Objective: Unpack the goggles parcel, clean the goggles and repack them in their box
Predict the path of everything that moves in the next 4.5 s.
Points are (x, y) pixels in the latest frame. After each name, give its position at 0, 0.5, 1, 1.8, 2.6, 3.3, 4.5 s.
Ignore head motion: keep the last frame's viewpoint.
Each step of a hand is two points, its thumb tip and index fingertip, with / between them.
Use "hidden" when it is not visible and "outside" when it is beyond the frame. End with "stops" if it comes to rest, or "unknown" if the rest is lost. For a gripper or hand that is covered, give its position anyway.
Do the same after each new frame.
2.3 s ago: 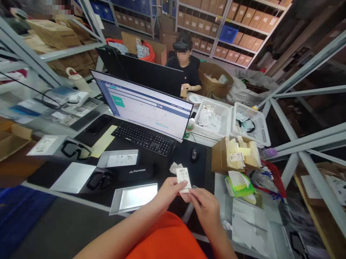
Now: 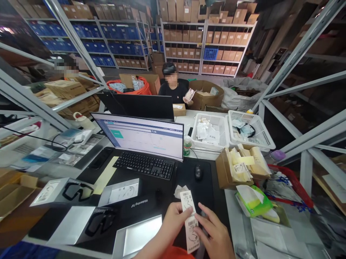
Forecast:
strip of labels on yellow backing: (190, 219) (188, 213) (196, 206) (247, 167) (240, 161) (242, 166) (242, 166)
white barcode sticker: (192, 235) (204, 234) (225, 185) (255, 152) (245, 142) (186, 192) outside
left hand: (196, 206)/(194, 217) (185, 196)/(184, 201) (196, 197)/(196, 205) (202, 205)/(200, 217) (201, 213)/(199, 221) (187, 213)/(190, 213) outside
right hand: (198, 224)/(195, 216) (216, 233)/(216, 239) (206, 222)/(226, 196) (252, 176)/(259, 152) (239, 166)/(247, 145) (198, 217)/(198, 197) outside

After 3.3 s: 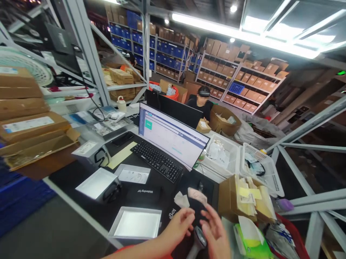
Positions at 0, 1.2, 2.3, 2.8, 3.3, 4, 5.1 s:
white barcode sticker: (197, 196) (79, 205) (96, 185) (97, 185) stops
left hand: (196, 215)/(193, 218) (73, 205)/(67, 219) (93, 181)/(88, 191) (94, 182)/(90, 191) stops
right hand: (205, 222)/(206, 206) (84, 234)/(96, 227) (95, 185)/(92, 197) (99, 188)/(93, 199) stops

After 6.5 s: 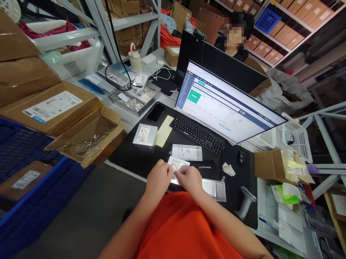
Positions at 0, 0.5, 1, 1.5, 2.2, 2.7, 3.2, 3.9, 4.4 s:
silver box sleeve with goggles picture: (178, 168) (177, 171) (177, 170) (177, 170) (175, 168) (178, 169) (179, 170) (174, 172) (169, 175)
white instruction leaflet: (187, 153) (187, 153) (187, 153) (187, 153) (182, 153) (174, 153) (178, 150) (205, 188) (205, 187)
left hand: (169, 166)/(167, 175) (170, 164)/(167, 174) (171, 167)/(172, 150) (172, 170)/(171, 155) (182, 168)/(177, 154) (180, 170)/(177, 157) (180, 169)/(177, 157) (177, 173)/(171, 158) (169, 177)/(155, 159)
right hand: (177, 172)/(177, 179) (176, 170)/(181, 178) (170, 185)/(179, 180) (188, 189)/(187, 186) (185, 150)/(187, 148) (177, 150)/(177, 152) (182, 143)/(182, 146) (213, 191)/(211, 184) (212, 162)/(212, 164)

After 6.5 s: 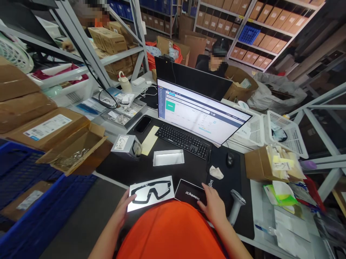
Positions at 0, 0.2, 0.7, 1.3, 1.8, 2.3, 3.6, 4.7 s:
silver box sleeve with goggles picture: (151, 192) (147, 191) (141, 189) (149, 195) (144, 191) (159, 191) (164, 190) outside
silver inner box tray: (191, 194) (190, 195) (193, 182) (189, 193) (181, 187) (184, 186) (188, 185) hidden
black pouch with white lettering: (191, 194) (191, 195) (202, 180) (189, 192) (182, 187) hidden hidden hidden
left hand: (139, 194)/(136, 185) (134, 194)/(134, 185) (127, 194)/(133, 187) (135, 191)/(138, 179) (132, 184)/(132, 175) (143, 182)/(145, 173) (144, 187)/(147, 180) unknown
right hand: (201, 201)/(202, 185) (202, 208)/(200, 184) (205, 198)/(208, 175) (207, 202)/(195, 179) (196, 195)/(187, 174) (181, 201)/(179, 173) (191, 180)/(188, 167) outside

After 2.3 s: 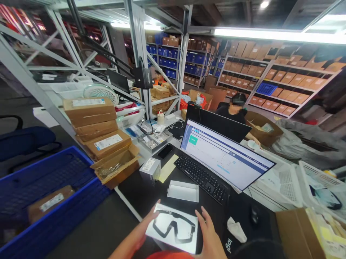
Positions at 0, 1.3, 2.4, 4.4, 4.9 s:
white barcode sticker: hidden hidden hidden (180, 228) (177, 220)
silver box sleeve with goggles picture: (172, 227) (179, 226) outside (182, 231) (182, 227)
left hand: (159, 210)/(159, 202) (158, 218)/(160, 211) unknown
right hand: (192, 254)/(194, 213) (208, 223)/(205, 207) outside unknown

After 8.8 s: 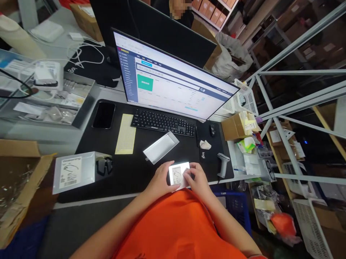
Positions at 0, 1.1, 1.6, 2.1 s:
silver box sleeve with goggles picture: (81, 170) (81, 170) (80, 170) (91, 179)
left hand: (175, 184)/(174, 163) (179, 188)/(173, 162) (99, 165)/(63, 160) (50, 204)/(24, 202)
right hand: (186, 174)/(184, 176) (184, 173)/(190, 174) (161, 154)/(163, 152) (148, 149)/(152, 147)

